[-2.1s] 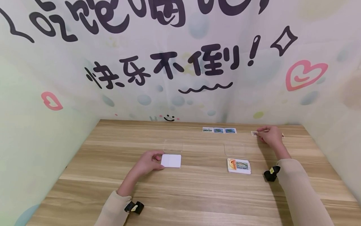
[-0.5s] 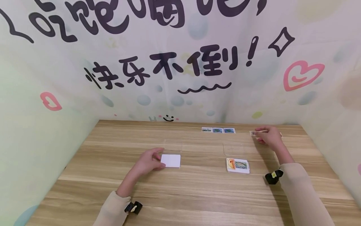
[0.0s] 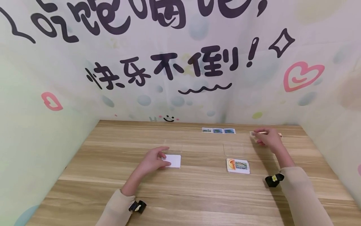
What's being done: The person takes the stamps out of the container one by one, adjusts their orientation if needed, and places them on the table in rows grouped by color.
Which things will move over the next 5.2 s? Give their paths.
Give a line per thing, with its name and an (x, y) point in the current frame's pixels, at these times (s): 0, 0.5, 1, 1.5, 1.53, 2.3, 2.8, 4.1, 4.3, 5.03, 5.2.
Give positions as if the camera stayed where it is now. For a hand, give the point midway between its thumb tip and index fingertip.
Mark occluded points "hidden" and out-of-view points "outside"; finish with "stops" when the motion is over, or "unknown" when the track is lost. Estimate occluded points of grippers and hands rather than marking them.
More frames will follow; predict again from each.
left hand: (169, 157) (176, 155) (182, 155) (190, 155) (190, 155) (201, 159) (208, 161) (224, 163) stops
right hand: (254, 132) (253, 135) (252, 137) (251, 139) (251, 139) (251, 143) (251, 145) (249, 150) (248, 151) (247, 155) (247, 156)

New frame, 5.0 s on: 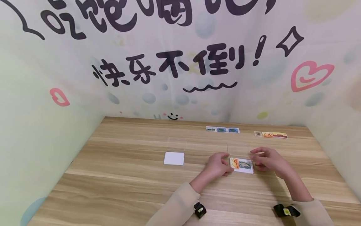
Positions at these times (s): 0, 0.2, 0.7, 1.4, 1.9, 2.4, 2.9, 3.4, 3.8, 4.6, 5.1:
right hand: (251, 155) (251, 156) (249, 160) (248, 163) (249, 164) (249, 164) (250, 163) (250, 164) (251, 163) (252, 160) (253, 158)

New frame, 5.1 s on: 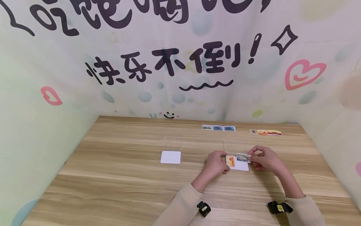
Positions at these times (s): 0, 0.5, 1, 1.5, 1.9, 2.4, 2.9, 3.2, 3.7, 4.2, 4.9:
gray-green stamp: (243, 158) (243, 156) (243, 154) (244, 152) (244, 150) (243, 150) (240, 147) (239, 147) (237, 145) (235, 144) (233, 142)
right hand: (249, 156) (248, 155) (248, 154) (249, 152) (249, 151) (248, 149) (245, 147) (243, 146) (241, 145) (240, 144) (238, 141)

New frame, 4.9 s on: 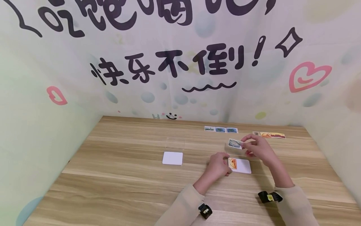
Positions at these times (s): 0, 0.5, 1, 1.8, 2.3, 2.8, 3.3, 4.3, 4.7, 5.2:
gray-green stamp: (235, 144) (234, 142) (234, 141) (233, 141) (231, 140) (229, 140) (226, 138) (222, 135) (221, 134) (219, 133)
left hand: (230, 164) (229, 166) (228, 171) (234, 183) stops
right hand: (241, 143) (239, 141) (239, 141) (238, 141) (236, 140) (233, 139) (230, 137) (226, 134) (225, 133) (224, 132)

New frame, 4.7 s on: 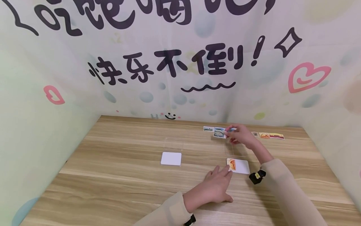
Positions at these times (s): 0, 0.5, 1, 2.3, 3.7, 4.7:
gray-green stamp: (219, 134) (218, 133) (216, 132) (212, 129) (206, 128) (201, 126)
right hand: (224, 133) (222, 132) (220, 131) (216, 128) (210, 126) (205, 124)

